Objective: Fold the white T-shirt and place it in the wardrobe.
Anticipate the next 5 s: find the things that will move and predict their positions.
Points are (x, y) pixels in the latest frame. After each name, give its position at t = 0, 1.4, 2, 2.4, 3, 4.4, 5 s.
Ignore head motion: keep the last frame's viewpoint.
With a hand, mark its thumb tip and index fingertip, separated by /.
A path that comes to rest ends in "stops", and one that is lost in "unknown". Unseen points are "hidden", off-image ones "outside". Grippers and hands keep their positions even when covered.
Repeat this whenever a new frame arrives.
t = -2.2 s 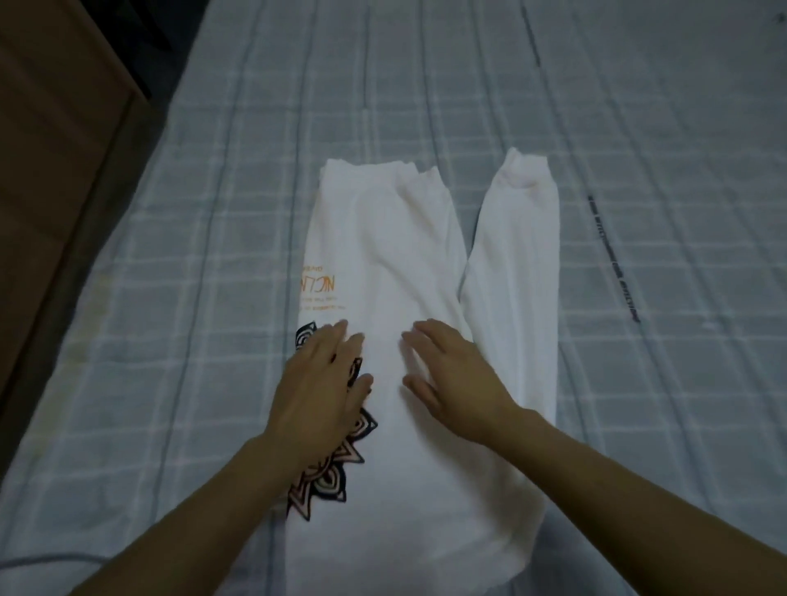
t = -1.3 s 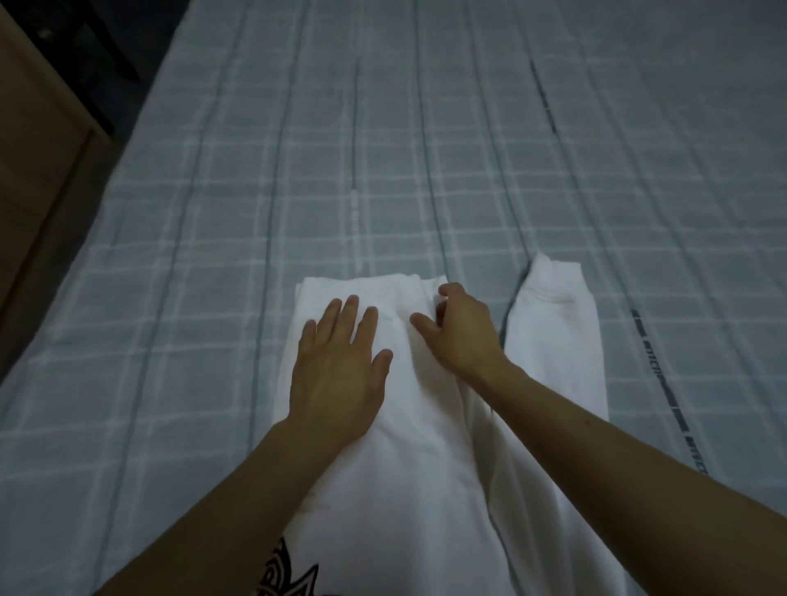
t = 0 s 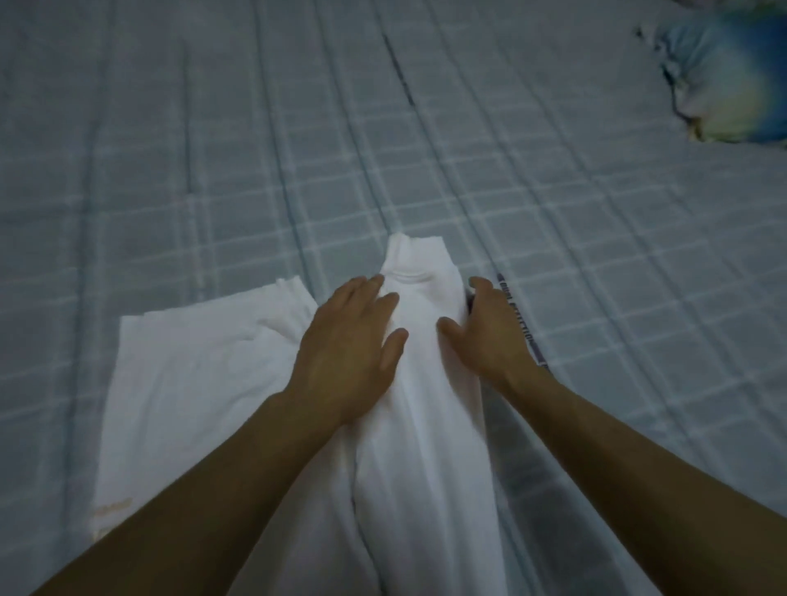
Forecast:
white long-sleeved shirt with mandala print: (332, 467) (473, 591) (248, 567) (234, 586) outside outside outside
left hand: (403, 328)/(392, 295) (566, 208)/(617, 222) (129, 415)/(160, 416) (220, 462)/(206, 393) outside outside outside
right hand: (436, 323)/(464, 296) (656, 269)/(607, 207) (182, 435)/(208, 380) (250, 574)/(265, 479) outside outside (279, 516)/(296, 534)

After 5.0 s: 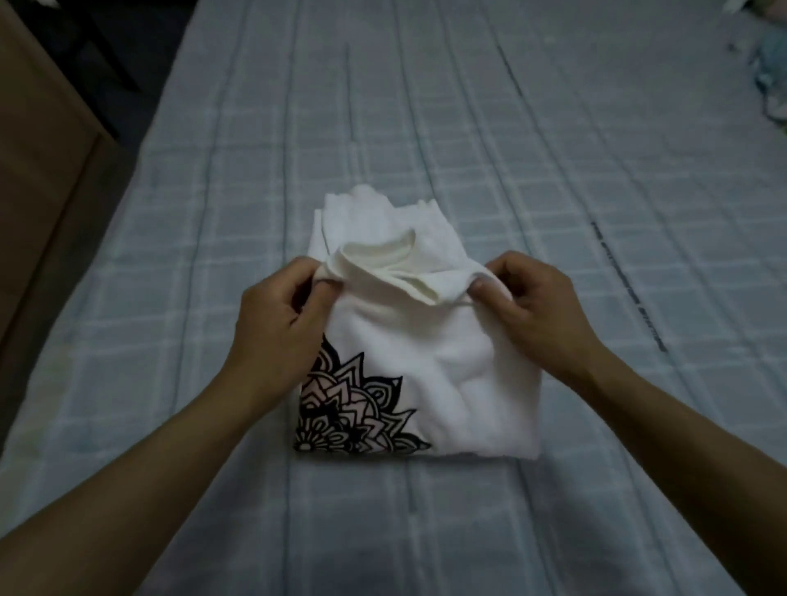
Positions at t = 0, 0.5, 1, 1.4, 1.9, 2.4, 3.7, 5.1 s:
white long-sleeved shirt with mandala print: (412, 338) (383, 299) (387, 290) (396, 292) (395, 292) (401, 397) (395, 364) (394, 340)
left hand: (336, 273)/(326, 306) (351, 232)/(346, 204) (373, 265)/(371, 229) (355, 332)/(353, 284) (335, 372)/(351, 354) (313, 526)/(344, 498) (384, 354)/(381, 309) (340, 386)/(361, 341)
right hand: (472, 282)/(482, 293) (399, 245)/(412, 210) (389, 276)/(395, 236) (420, 373)/(419, 308) (475, 369)/(446, 323) (509, 501)/(468, 456) (405, 351)/(411, 303) (448, 391)/(434, 333)

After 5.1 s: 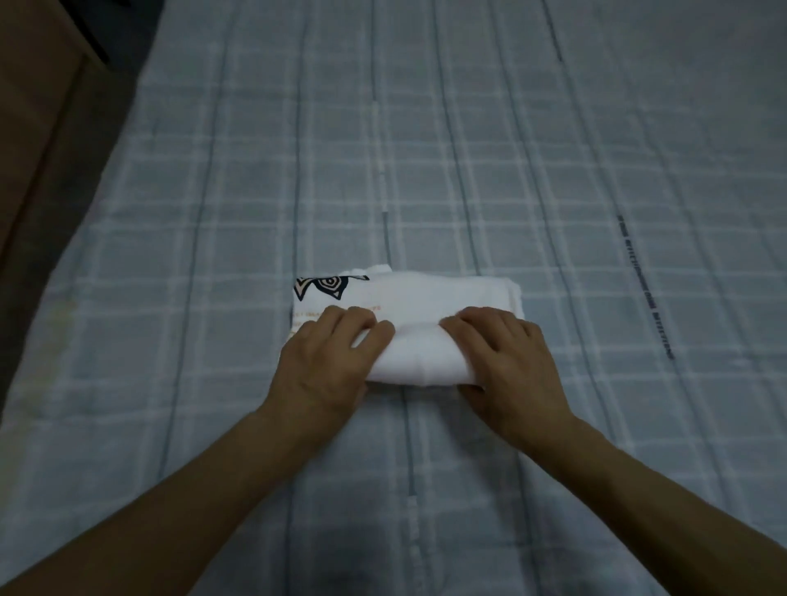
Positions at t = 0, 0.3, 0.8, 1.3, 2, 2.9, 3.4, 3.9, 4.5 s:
white long-sleeved shirt with mandala print: (408, 329) (403, 339) hidden hidden hidden hidden hidden outside outside
left hand: (350, 372)/(376, 330) (299, 396)/(331, 335) unknown
right hand: (458, 384)/(450, 327) (493, 408)/(468, 318) unknown

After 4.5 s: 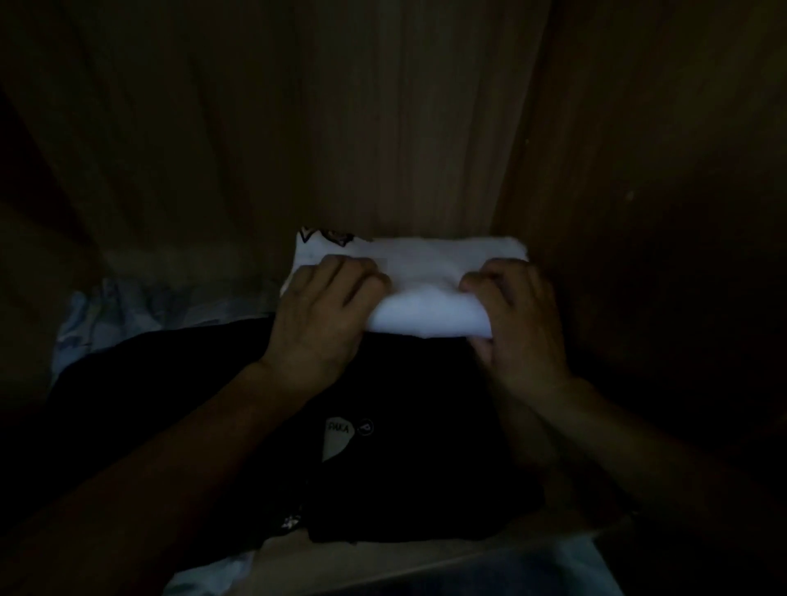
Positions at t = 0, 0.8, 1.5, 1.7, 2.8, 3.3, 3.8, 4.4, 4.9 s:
white long-sleeved shirt with mandala print: (418, 285) (398, 398) (436, 369) (436, 369) (436, 369) (436, 369) (436, 369) hidden hidden
left hand: (365, 314)/(379, 284) (390, 410)/(375, 368) (406, 275)/(391, 266) (418, 158)/(387, 182) unknown
right hand: (469, 331)/(464, 279) (421, 415)/(423, 368) (436, 280)/(443, 251) (494, 10)/(476, 156) unknown

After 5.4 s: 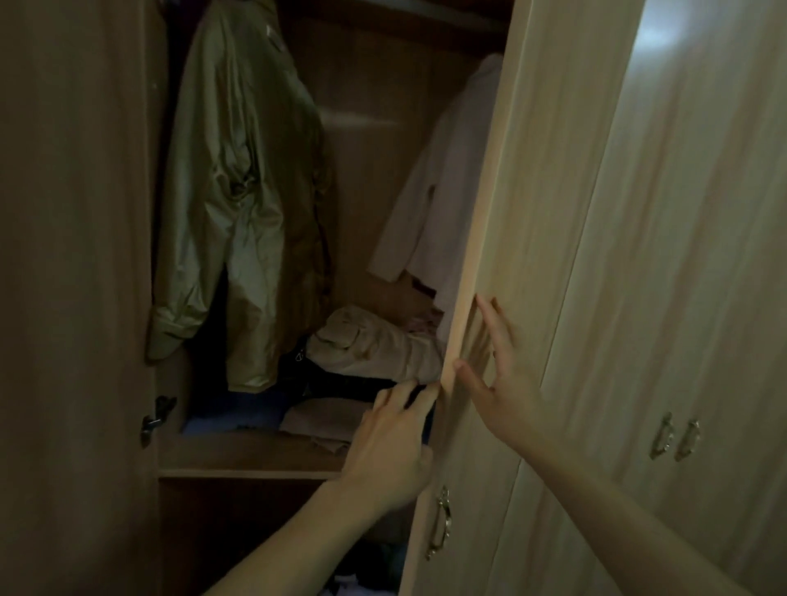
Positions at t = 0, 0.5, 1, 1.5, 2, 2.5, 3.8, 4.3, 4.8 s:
right-hinged wooden wardrobe door: (523, 283) (483, 280) (480, 262) (483, 253) (480, 260) (456, 252) stops
left-hinged wooden wardrobe door: (68, 301) (68, 301) (68, 301) (68, 301) (68, 301) (68, 301) outside outside (4, 260)
left hand: (425, 437)/(436, 374) (377, 396)/(386, 340) (370, 361)/(372, 326) (357, 356)/(363, 315) (335, 343)/(335, 306) (288, 350)/(286, 305) outside outside outside
right hand: (453, 358)/(483, 295) (404, 337)/(419, 278) (389, 330)/(421, 273) (392, 334)/(411, 276) (390, 330)/(408, 274) (355, 330)/(375, 286) (56, 461)/(114, 358) outside/(27, 363) (61, 461)/(122, 364)

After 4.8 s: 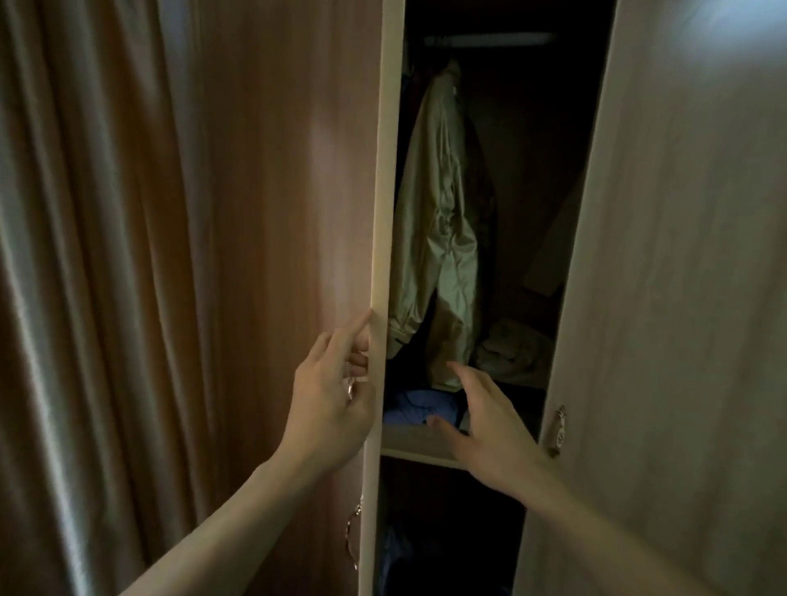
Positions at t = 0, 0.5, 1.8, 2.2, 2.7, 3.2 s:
left-hinged wooden wardrobe door: (381, 289) (440, 264) (462, 249) (453, 251) (461, 246) (451, 242)
left hand: (364, 381)/(369, 312) (478, 366)/(513, 308) (550, 370)/(548, 303) (545, 370)/(544, 303) (538, 365)/(540, 297) (537, 366)/(541, 300)
right hand: (427, 415)/(444, 356) (528, 386)/(524, 343) (561, 345)/(571, 317) (575, 347)/(590, 322) (578, 343)/(593, 291) (574, 350)/(593, 294)

